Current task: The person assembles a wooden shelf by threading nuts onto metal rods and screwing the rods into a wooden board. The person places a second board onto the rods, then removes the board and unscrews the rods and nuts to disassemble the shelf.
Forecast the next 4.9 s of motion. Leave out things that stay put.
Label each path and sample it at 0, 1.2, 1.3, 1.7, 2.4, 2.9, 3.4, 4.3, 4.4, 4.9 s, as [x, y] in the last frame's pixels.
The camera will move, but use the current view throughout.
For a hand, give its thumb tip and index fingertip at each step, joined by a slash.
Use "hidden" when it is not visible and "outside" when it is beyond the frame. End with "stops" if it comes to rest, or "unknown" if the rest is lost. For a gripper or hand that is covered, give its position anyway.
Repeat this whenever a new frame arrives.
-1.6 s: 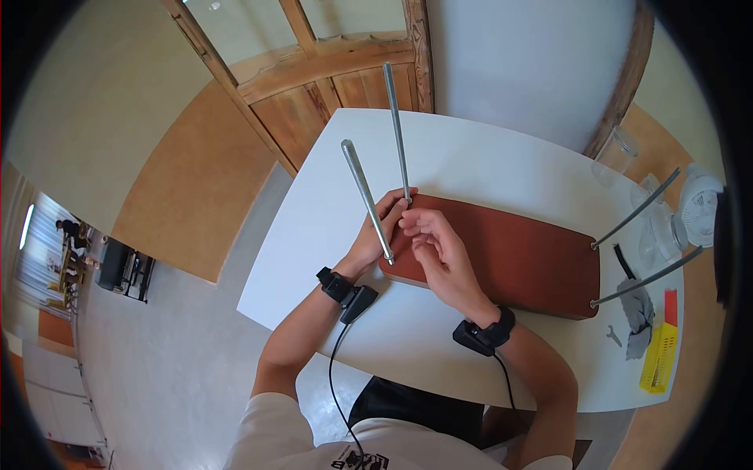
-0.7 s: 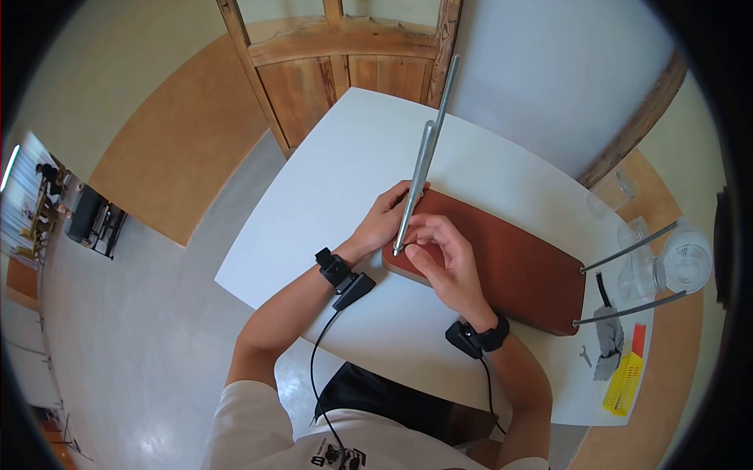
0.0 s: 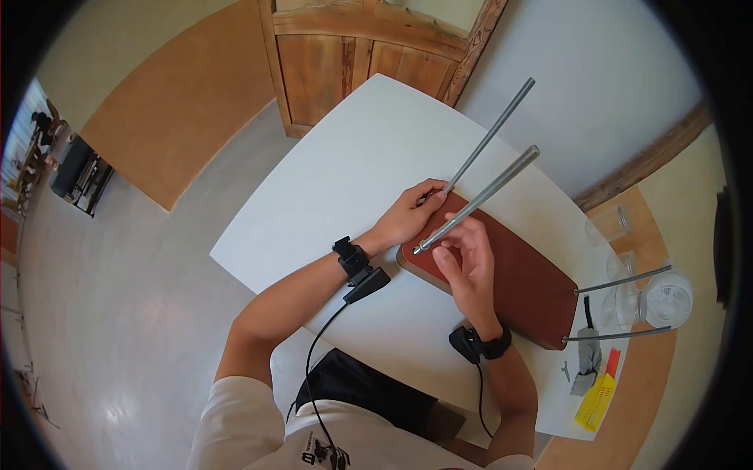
right hand: [432, 251]/[440, 221] [429, 257]/[442, 216] [426, 262]/[436, 219] [430, 257]/[440, 218] [433, 263]/[437, 219] [438, 254]/[439, 220] [475, 237]/[447, 221] [436, 249]/[438, 223] [425, 258]/[429, 231] [428, 262]/[438, 221]

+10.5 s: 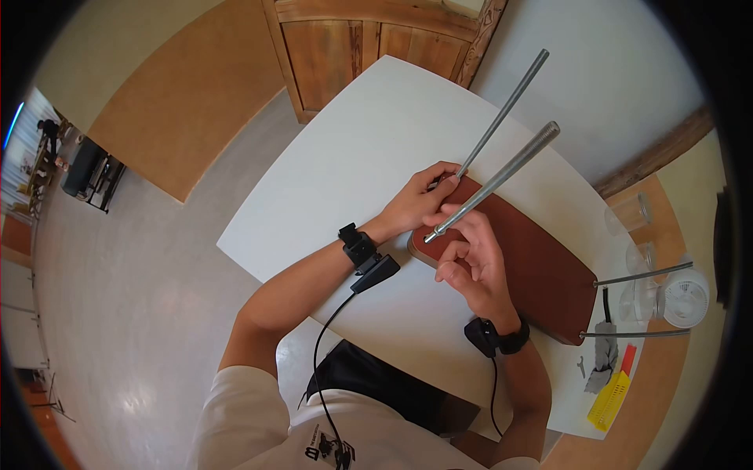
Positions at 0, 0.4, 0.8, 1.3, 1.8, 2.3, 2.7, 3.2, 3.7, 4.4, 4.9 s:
right hand: [439, 267]/[447, 210] [450, 256]/[466, 202] [454, 256]/[463, 203] [455, 253]/[469, 198] [452, 255]/[457, 208] [437, 253]/[442, 214] [438, 254]/[453, 206] [436, 255]/[448, 207] [434, 255]/[452, 200] stops

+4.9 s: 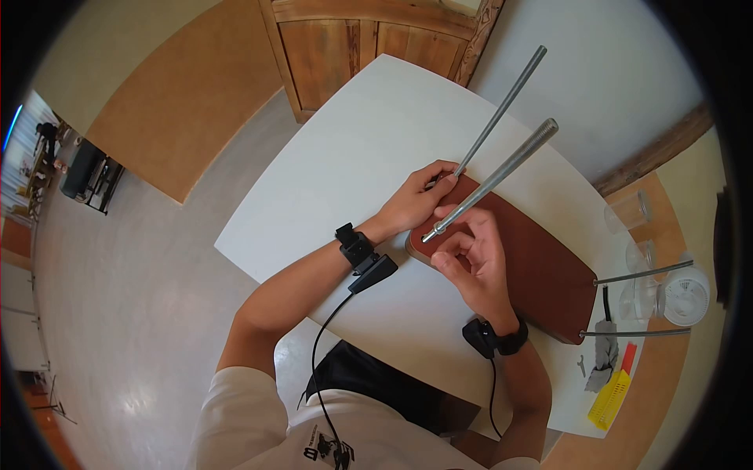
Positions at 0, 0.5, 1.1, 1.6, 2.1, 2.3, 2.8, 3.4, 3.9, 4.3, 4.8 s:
small silver hex nut: [440, 227] [440, 228] [440, 227] [440, 227] [441, 226] [441, 226] [441, 223] [459, 240] [469, 244] [459, 239] [460, 239]
left hand: [456, 180]/[461, 173] [457, 181]/[461, 173] [458, 180]/[460, 174] [457, 179]/[460, 173] [459, 176]/[463, 176] [459, 176]/[463, 176] [448, 157]/[456, 160] [440, 217]/[454, 221] [471, 227]/[470, 206] [435, 241]/[433, 218] [409, 245]/[429, 230]
right hand: [435, 257]/[451, 204] [424, 271]/[438, 205] [432, 262]/[446, 204] [430, 262]/[442, 210] [441, 251]/[454, 204] [434, 255]/[445, 211] [438, 245]/[453, 199] [463, 245]/[480, 235] [464, 253]/[476, 232] [460, 254]/[476, 224] [463, 250]/[491, 209]

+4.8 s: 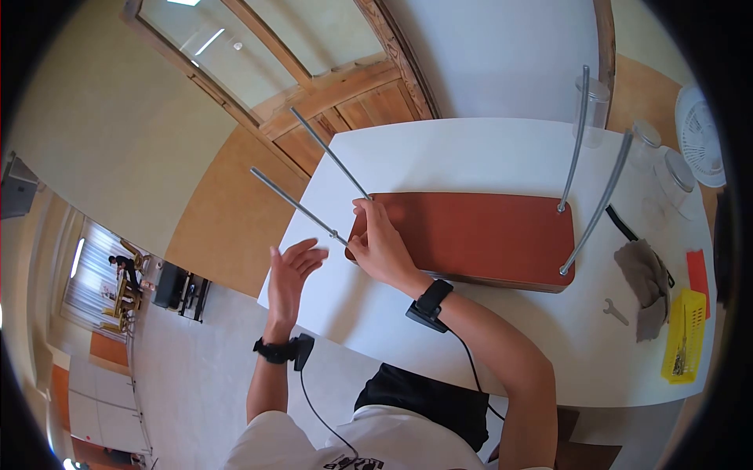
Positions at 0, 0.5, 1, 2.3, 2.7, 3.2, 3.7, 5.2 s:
left hand: [274, 244]/[316, 237] [296, 197]/[355, 204] [254, 242]/[304, 234] [268, 229]/[327, 219] [254, 236]/[299, 212] [252, 241]/[292, 215] [244, 248]/[294, 228] [245, 248]/[290, 234]

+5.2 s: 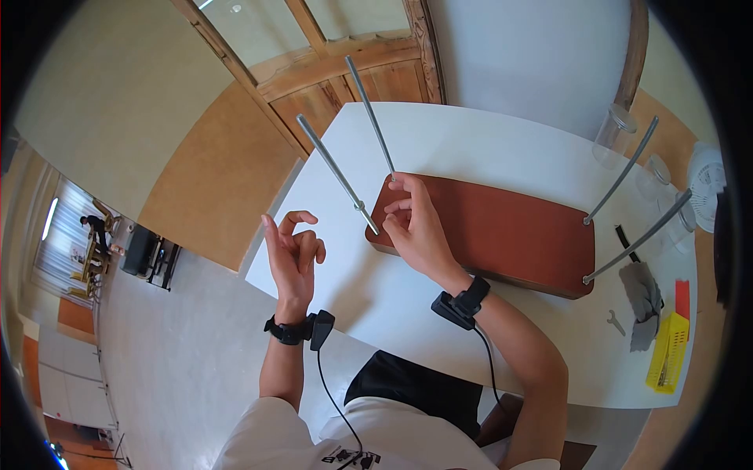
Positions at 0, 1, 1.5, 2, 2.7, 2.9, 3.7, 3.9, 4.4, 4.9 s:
left hand: [258, 219]/[314, 206] [283, 214]/[327, 183] [269, 216]/[320, 210] [278, 210]/[331, 187] [280, 210]/[330, 192] [267, 216]/[315, 206] [287, 204]/[332, 182] [288, 208]/[333, 191] [283, 208]/[326, 191] [281, 207]/[322, 196]

